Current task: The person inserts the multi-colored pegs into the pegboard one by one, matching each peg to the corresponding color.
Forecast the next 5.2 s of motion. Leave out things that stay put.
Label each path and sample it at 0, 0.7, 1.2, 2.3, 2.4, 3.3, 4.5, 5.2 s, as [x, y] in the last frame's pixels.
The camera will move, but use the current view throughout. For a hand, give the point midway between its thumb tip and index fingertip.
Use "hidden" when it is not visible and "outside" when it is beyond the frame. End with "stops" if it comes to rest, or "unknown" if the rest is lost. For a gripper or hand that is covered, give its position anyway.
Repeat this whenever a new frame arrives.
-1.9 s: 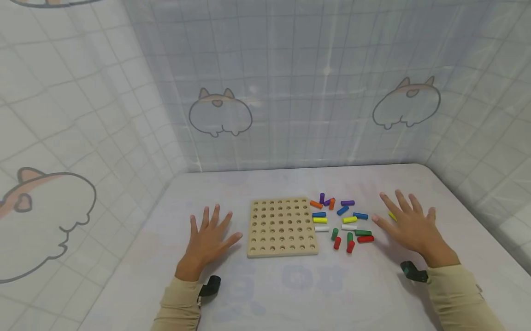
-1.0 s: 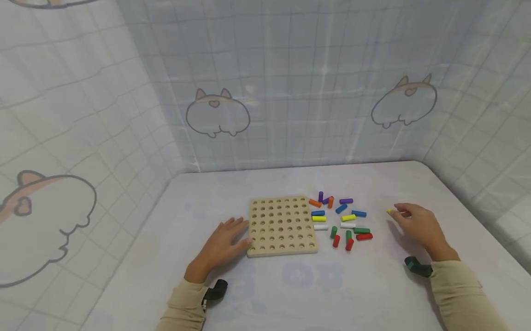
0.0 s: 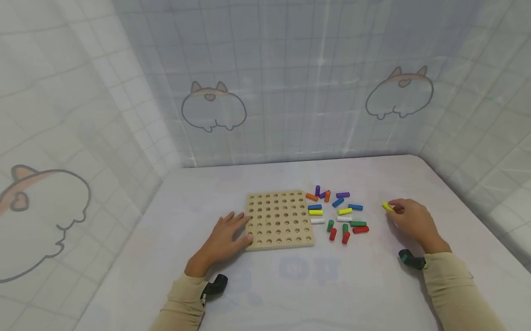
yellow peg: [387, 207] [387, 202] [379, 196] [356, 186] [355, 185] [334, 177] [305, 184] [300, 189]
right hand: [384, 211] [386, 207] [377, 198] [354, 183] [352, 181] [328, 175] [298, 182] [295, 188]

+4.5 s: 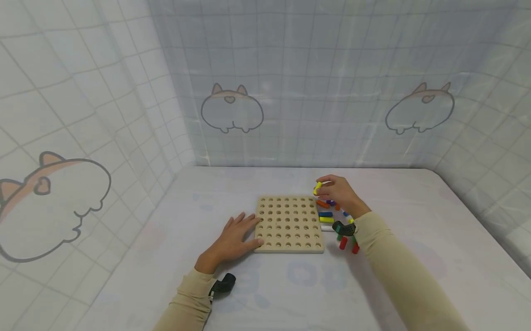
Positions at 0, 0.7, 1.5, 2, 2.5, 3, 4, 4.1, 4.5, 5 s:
right hand: [310, 186] [306, 192] [305, 193] [307, 193] [306, 194] [321, 186] [351, 204] [353, 206] [355, 220] [354, 235]

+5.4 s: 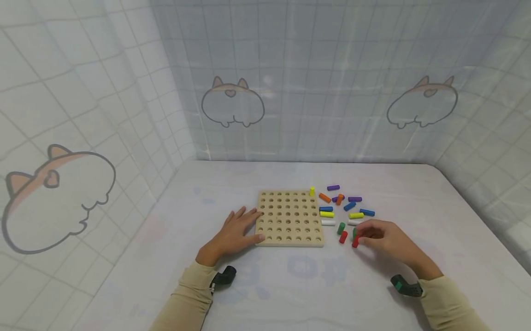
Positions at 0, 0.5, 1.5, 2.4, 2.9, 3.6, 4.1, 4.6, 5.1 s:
red peg: [355, 242] [355, 241] [352, 218] [349, 208] [345, 206] [338, 199] [330, 197] [323, 191] [319, 191]
right hand: [350, 237] [349, 242] [349, 217] [345, 204] [342, 203] [332, 196] [326, 193] [320, 188] [314, 188]

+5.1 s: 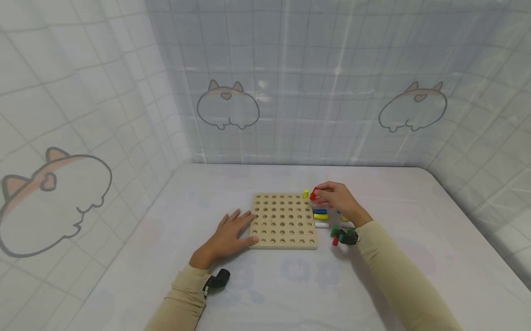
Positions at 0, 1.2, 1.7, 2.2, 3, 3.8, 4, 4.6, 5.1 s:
right hand: [309, 192] [304, 198] [304, 199] [303, 201] [324, 195] [352, 214] [357, 218] [362, 230] [360, 237]

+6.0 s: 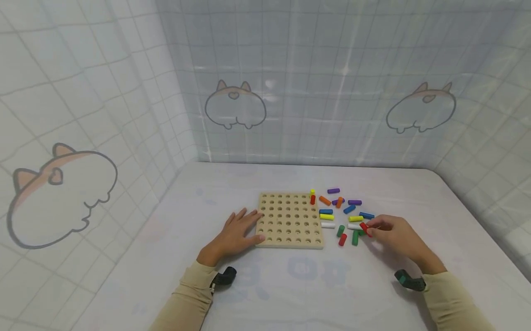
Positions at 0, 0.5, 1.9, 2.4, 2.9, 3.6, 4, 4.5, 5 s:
red peg: [365, 227] [363, 221] [341, 202] [332, 194] [324, 189] [317, 186] [311, 189] [308, 193] [306, 195]
right hand: [360, 230] [357, 220] [335, 200] [326, 191] [318, 186] [311, 185] [306, 187] [301, 192] [299, 193]

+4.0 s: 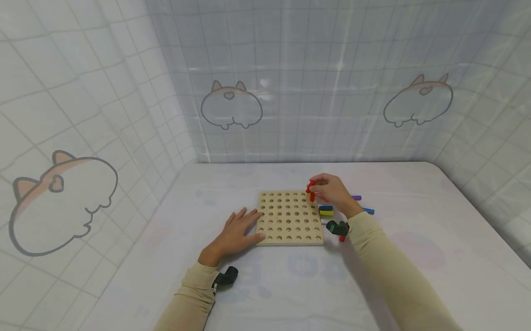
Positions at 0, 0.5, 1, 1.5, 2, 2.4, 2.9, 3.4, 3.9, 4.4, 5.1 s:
red peg: [309, 187] [306, 191] [305, 192] stops
right hand: [304, 185] [300, 190] [298, 191] [297, 194] [297, 195] [299, 192] [312, 191] [324, 197] [336, 209] [343, 224] [338, 233]

